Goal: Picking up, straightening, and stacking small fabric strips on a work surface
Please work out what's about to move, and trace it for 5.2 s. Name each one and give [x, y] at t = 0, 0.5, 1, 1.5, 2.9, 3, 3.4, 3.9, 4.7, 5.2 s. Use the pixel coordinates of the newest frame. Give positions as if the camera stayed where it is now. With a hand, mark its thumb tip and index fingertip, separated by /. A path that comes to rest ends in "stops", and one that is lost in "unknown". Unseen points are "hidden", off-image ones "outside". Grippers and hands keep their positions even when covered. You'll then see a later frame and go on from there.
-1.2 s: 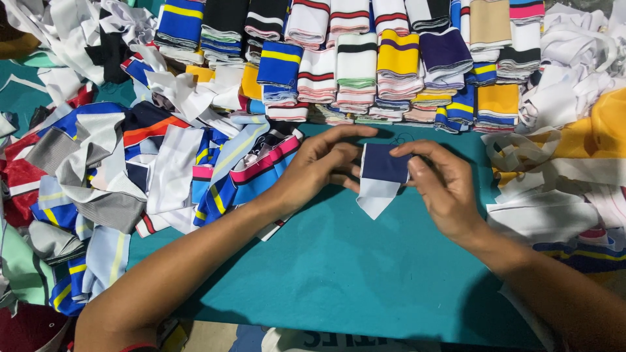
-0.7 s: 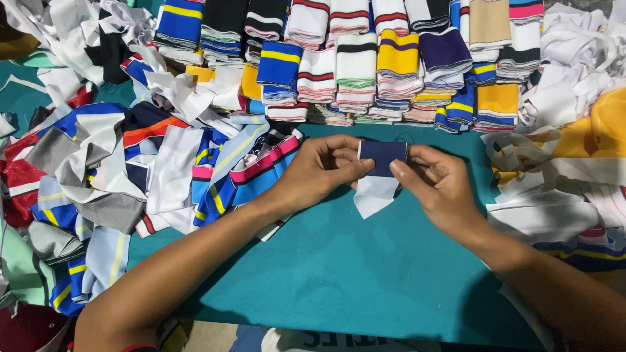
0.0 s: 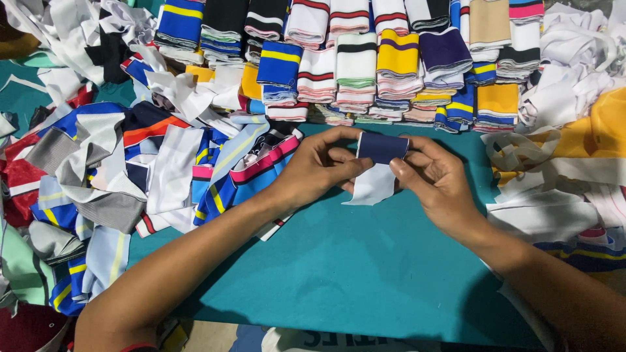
navy and white fabric strip: [379, 160] [379, 167] [381, 165] [381, 164] [376, 168] [377, 168] [380, 166] [380, 171] [316, 36] [322, 47]
left hand: [367, 167]/[371, 138] [355, 155]/[372, 141] [372, 163]/[377, 146] [373, 167]/[377, 149] [346, 165]/[375, 140] [361, 159]/[375, 134] [373, 174]/[376, 149] [375, 181]/[377, 165] [301, 47]/[283, 12] [309, 55]/[308, 44]
right hand: [390, 163]/[387, 143] [411, 160]/[395, 149] [393, 162]/[388, 150] [396, 160]/[391, 150] [392, 160]/[382, 147] [392, 159]/[381, 148] [384, 169]/[382, 151] [393, 164]/[386, 156] [399, 171]/[383, 160] [396, 171]/[377, 168]

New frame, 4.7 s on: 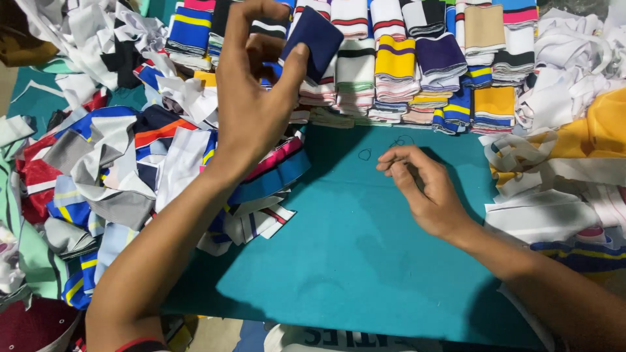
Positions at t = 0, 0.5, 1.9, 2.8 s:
navy and white fabric strip: [313, 43] [320, 53] [307, 72] [307, 72]
light blue fabric strip with pink stripe: [274, 170] [274, 170] [284, 168] [373, 182]
left hand: [299, 53]/[283, 22] [308, 60]/[308, 51] [295, 172]/[282, 154] [347, 204]/[352, 179]
right hand: [396, 170]/[381, 160] [392, 170]/[375, 168] [371, 184]/[362, 172] [403, 180]/[386, 166]

